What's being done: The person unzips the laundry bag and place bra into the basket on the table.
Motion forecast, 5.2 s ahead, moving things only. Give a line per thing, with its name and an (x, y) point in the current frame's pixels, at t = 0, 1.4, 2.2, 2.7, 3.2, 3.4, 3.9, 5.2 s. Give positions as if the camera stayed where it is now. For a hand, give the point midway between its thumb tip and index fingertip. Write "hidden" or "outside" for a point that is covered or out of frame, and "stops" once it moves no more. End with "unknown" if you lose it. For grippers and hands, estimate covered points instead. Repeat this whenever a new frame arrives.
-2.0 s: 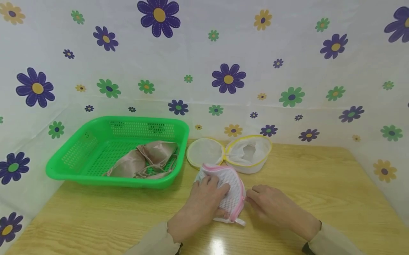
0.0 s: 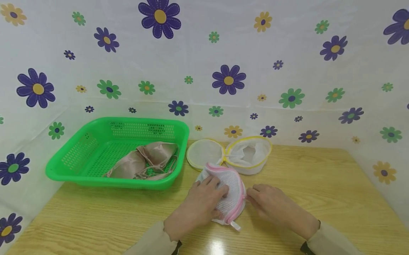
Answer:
white mesh laundry bag with pink zipper: (222, 193) (224, 185) (224, 186) (224, 188) stops
left hand: (216, 202) (224, 198) (215, 203) (212, 205) (210, 205) (211, 205) (210, 206) (207, 204)
right hand: (240, 196) (235, 193) (236, 201) (235, 203) (236, 203) (237, 203) (238, 203) (240, 201)

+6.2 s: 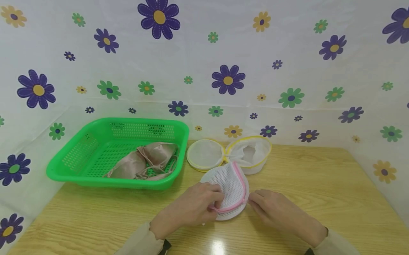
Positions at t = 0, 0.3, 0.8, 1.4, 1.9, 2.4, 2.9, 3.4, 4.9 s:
left hand: (207, 205) (207, 203) (222, 197) (218, 199) (218, 200) (217, 201) (217, 201) (216, 202) (225, 196)

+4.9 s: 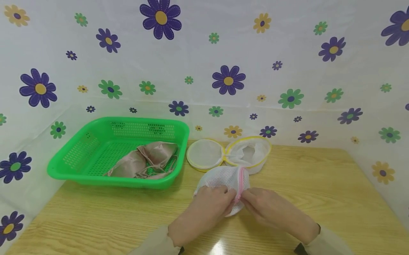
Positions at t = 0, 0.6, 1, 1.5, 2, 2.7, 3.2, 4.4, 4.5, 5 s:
right hand: (235, 198) (235, 193) (235, 192) (236, 189) (236, 187) (237, 185) (237, 184) (237, 180) stops

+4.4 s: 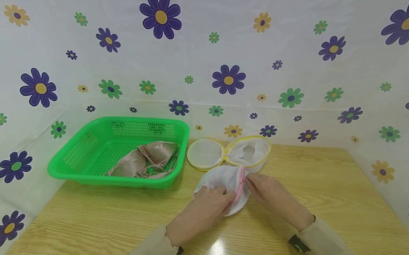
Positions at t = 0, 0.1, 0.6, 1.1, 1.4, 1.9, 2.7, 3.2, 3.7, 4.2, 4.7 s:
left hand: (223, 197) (223, 197) (222, 197) (225, 190) (223, 189) (221, 188) stops
right hand: (237, 180) (237, 180) (236, 179) (233, 185) (235, 182) (238, 180) (241, 173) (243, 172) (246, 173) (248, 173) (250, 174)

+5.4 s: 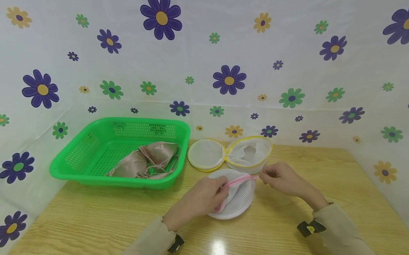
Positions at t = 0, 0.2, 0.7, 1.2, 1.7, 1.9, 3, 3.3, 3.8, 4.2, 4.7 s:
white mesh laundry bag with pink zipper: (231, 193) (230, 194) (228, 193) (227, 194) (227, 193) (229, 194) (245, 189) stops
left hand: (220, 187) (219, 186) (212, 183) (209, 184) (217, 180) (220, 177) (202, 170) (206, 177) (221, 197) (221, 201) (221, 201)
right hand: (253, 177) (253, 178) (250, 181) (247, 184) (243, 174) (243, 172) (270, 180) (271, 182) (259, 173) (233, 187) (233, 188)

